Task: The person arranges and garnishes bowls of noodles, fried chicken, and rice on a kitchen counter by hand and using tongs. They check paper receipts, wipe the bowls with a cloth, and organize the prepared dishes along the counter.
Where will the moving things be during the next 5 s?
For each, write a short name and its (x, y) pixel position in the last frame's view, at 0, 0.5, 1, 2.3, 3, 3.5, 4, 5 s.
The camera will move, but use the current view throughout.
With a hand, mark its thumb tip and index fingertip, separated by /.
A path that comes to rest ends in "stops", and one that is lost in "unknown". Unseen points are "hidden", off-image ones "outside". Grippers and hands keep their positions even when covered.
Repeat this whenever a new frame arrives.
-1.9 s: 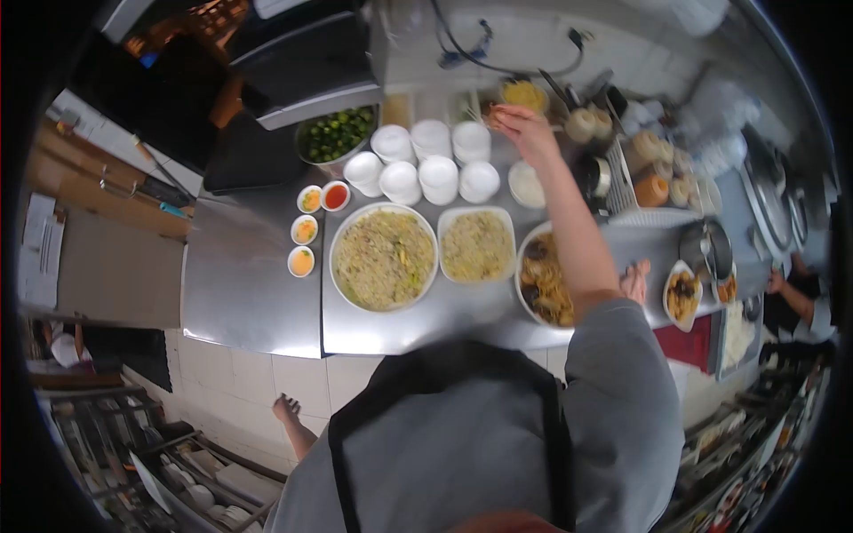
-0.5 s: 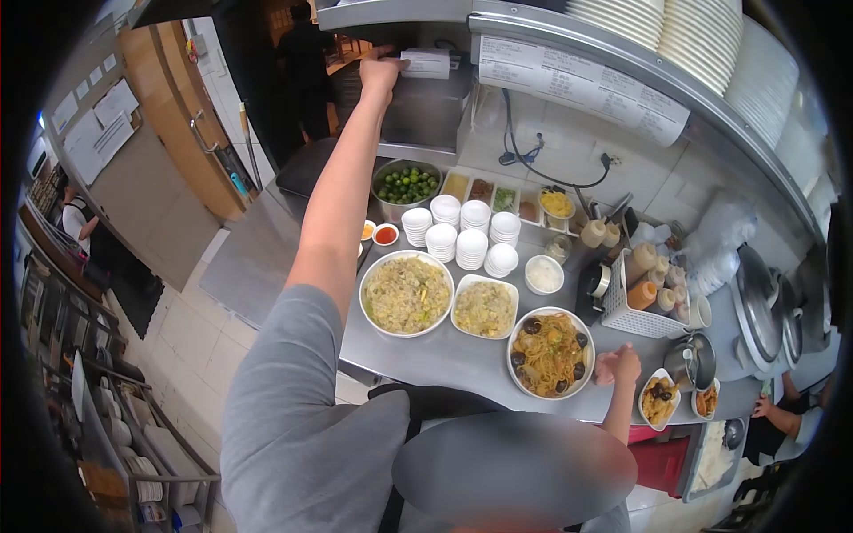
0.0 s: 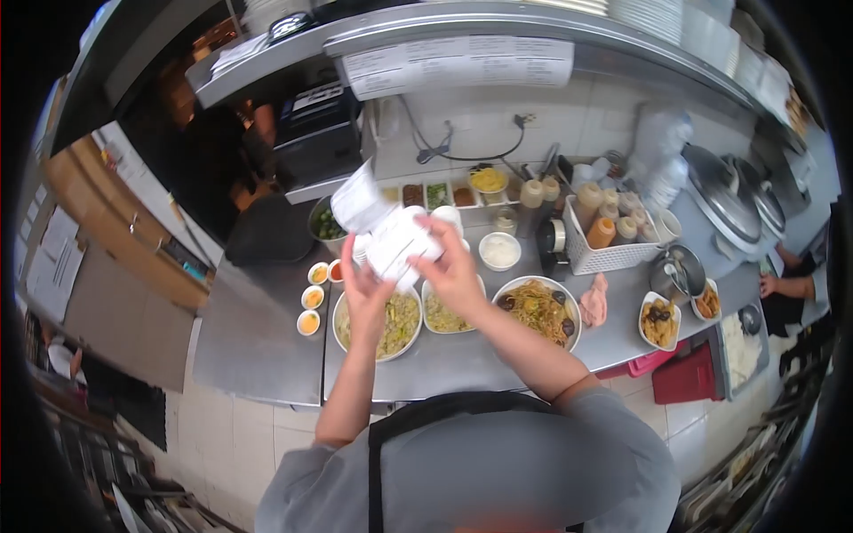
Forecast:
white paper receipt: (403, 247) (506, 141) (592, 70) hidden hidden hidden hidden (592, 67)
white paper receipt copy: (359, 200) (335, 270) (445, 287) (654, 515) hidden hidden hidden hidden
left hand: (386, 265)/(354, 230) (379, 270)/(352, 236) (481, 310)/(466, 271) (664, 506)/(670, 501) (705, 493)/(706, 491) (692, 501)/(692, 495) unknown
right hand: (409, 264)/(416, 218) (525, 169)/(521, 155) (602, 101)/(612, 85) outside/(658, 525) unknown

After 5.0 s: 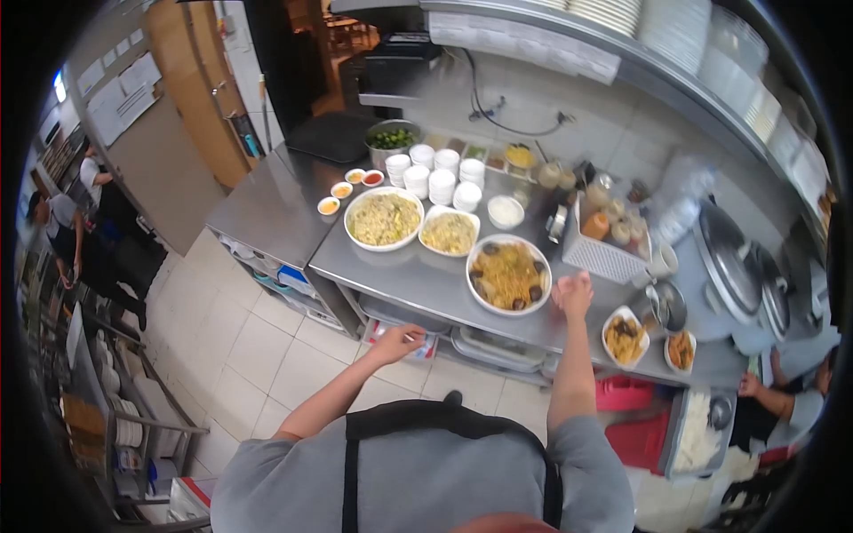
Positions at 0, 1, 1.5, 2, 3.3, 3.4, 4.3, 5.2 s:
pink cloth: (562, 292) (485, 346) (423, 298) (560, 318) (389, 294) (402, 315) (558, 320) (558, 320)
left hand: (422, 341)/(421, 330) (397, 271)/(399, 268) (421, 268)/(425, 264) (442, 277)/(445, 275) (377, 292)/(382, 291) (375, 293)/(378, 292) (394, 316)/(399, 312) (378, 324)/(384, 317)
right hand: (572, 285)/(574, 277) (487, 327)/(494, 308) (426, 304)/(419, 285) (569, 301)/(576, 284) (398, 303)/(393, 297) (414, 309)/(408, 308) (508, 357)/(507, 357) (490, 337)/(491, 334)

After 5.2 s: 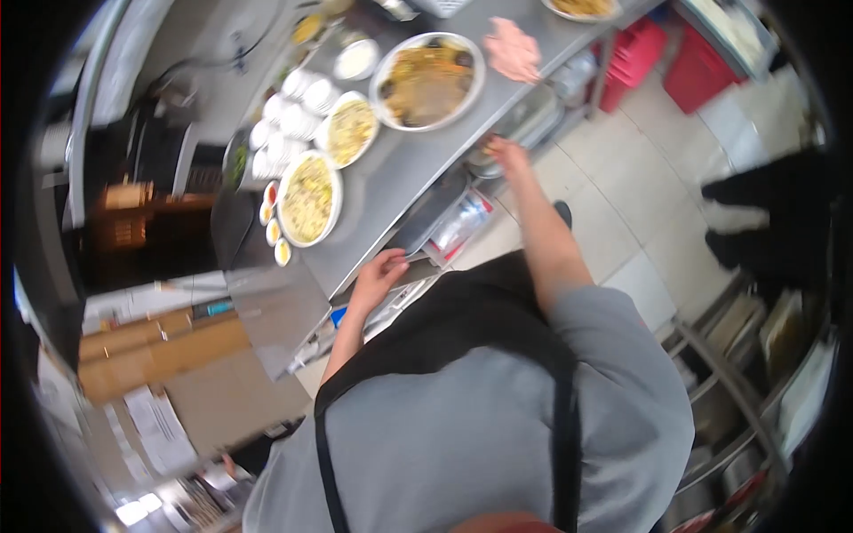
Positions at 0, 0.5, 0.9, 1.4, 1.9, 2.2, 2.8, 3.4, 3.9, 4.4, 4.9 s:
round white bowl of fried rice: (308, 199) (308, 199) (306, 200) (301, 202) (256, 273) (257, 291) stops
square white bowl of fried chicken with mushrooms: (581, 7) (581, 7) (581, 7) (581, 7) (581, 7) (581, 7) outside (510, 13) (397, 71) (368, 109) (379, 96)
serving spoon: (485, 149) (452, 197) (299, 218) (288, 224) (273, 283) (269, 289) (260, 285) stops
left hand: (404, 263)/(402, 250) (347, 260)/(354, 254) (308, 236)/(322, 229) (307, 234)/(314, 226) (268, 297)/(269, 289) (268, 303)/(268, 296) (283, 176)/(278, 172) (483, 19)/(481, 7) (375, 92)/(373, 78) (352, 134)/(347, 120) (351, 129)/(347, 114)
right hand: (494, 137)/(493, 134) (463, 178)/(465, 176) (311, 211)/(310, 206) (302, 209)/(293, 201) (351, 80)/(351, 74) (457, 30)/(459, 23) (614, 5)/(614, 5) (550, 15)/(550, 12) outside outside outside

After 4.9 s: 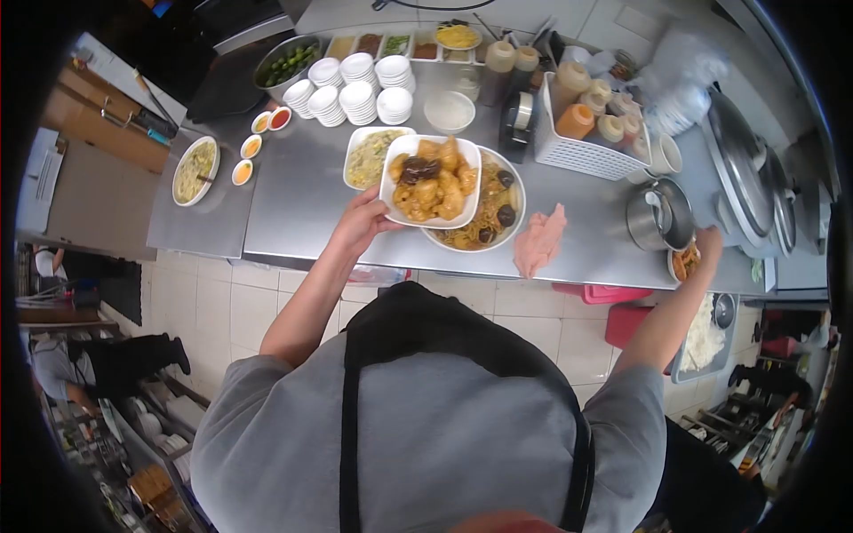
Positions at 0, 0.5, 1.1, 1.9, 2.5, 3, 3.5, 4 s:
square white bowl of fried chicken with mushrooms: (431, 181) (428, 186) (406, 188) (409, 188) (405, 195) stops
metal tongs: (617, 195) (500, 170) (462, 168) (451, 175) (422, 184) (450, 194) (408, 172) (408, 168)
left hand: (387, 204)/(396, 178) (381, 200)/(391, 173) (360, 204)/(376, 181) (362, 203)/(376, 176) (359, 209)/(373, 181) stops
right hand: (694, 227)/(699, 225) (526, 173)/(529, 150) (477, 170)/(484, 161) (476, 183)/(473, 168) (444, 183)/(439, 168) (465, 193)/(470, 187) (422, 188)/(422, 176) (438, 186)/(424, 168)

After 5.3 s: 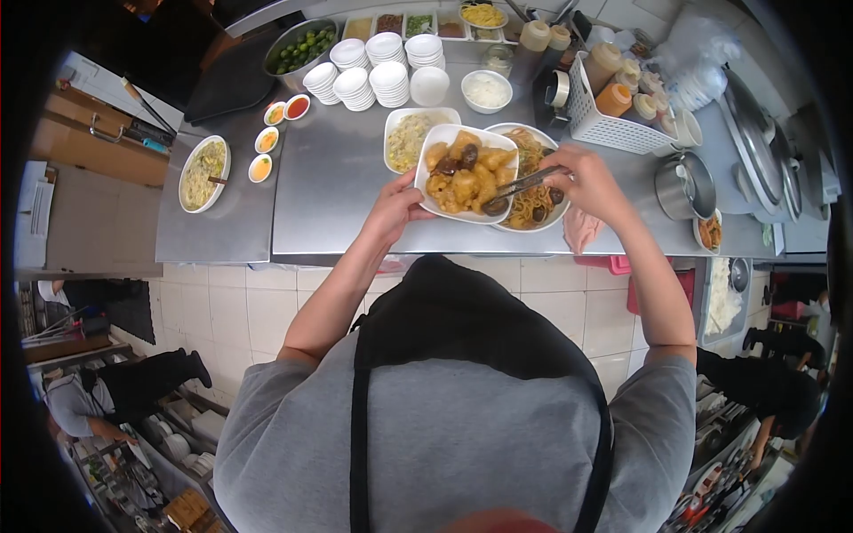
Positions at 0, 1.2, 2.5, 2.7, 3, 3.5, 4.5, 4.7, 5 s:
square white bowl of fried chicken with mushrooms: (467, 173) (477, 180) (482, 175) (480, 176) (474, 177) (473, 180) (574, 221) (571, 217) (568, 210)
pink cloth: (581, 227) (581, 227) (581, 227) (581, 227) (581, 227) (581, 227) (663, 203) (671, 210) (666, 204)
metal tongs: (524, 183) (526, 171) (542, 176) (668, 154) (708, 193) (701, 191) stops
left hand: (422, 193)/(428, 164) (431, 196)/(441, 168) (435, 190)/(445, 164) (435, 193)/(444, 167) (431, 197)/(436, 169) (434, 206)/(441, 180) (534, 214)/(547, 201) (531, 211)/(544, 195) (530, 204)/(542, 189)
right hand: (551, 181)/(550, 168) (552, 174)/(553, 162) (559, 187)/(556, 170) (652, 161)/(660, 150) (716, 186)/(721, 196) (617, 193)/(620, 193) (582, 171)/(592, 173) (595, 181)/(605, 181) (595, 181)/(600, 178)

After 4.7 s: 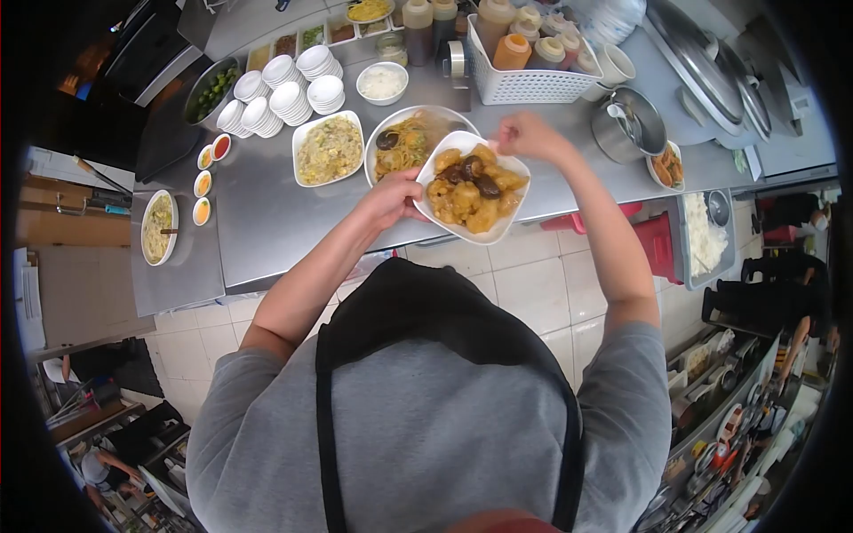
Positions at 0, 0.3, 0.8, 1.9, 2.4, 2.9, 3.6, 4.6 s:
square white bowl of fried chicken with mushrooms: (473, 187) (469, 180) (449, 167) (229, 235) (230, 234) (231, 233) (243, 231) (241, 235)
pink cloth: (497, 145) (489, 139) (519, 170) (226, 249) (238, 237) (229, 239) (230, 239) (233, 229)
left hand: (422, 192)/(441, 171) (421, 185)/(438, 166) (405, 178)/(418, 158) (211, 258)/(216, 253) (212, 252)/(218, 237) (212, 251)/(219, 237) (217, 229)/(224, 224) (216, 241)/(221, 235)
right hand: (494, 142)/(507, 139) (493, 142)/(501, 138) (534, 148)/(540, 142) (260, 199)/(267, 198) (241, 200)/(245, 195) (239, 206)/(235, 206) (246, 207)/(240, 203) (233, 192)/(235, 189)

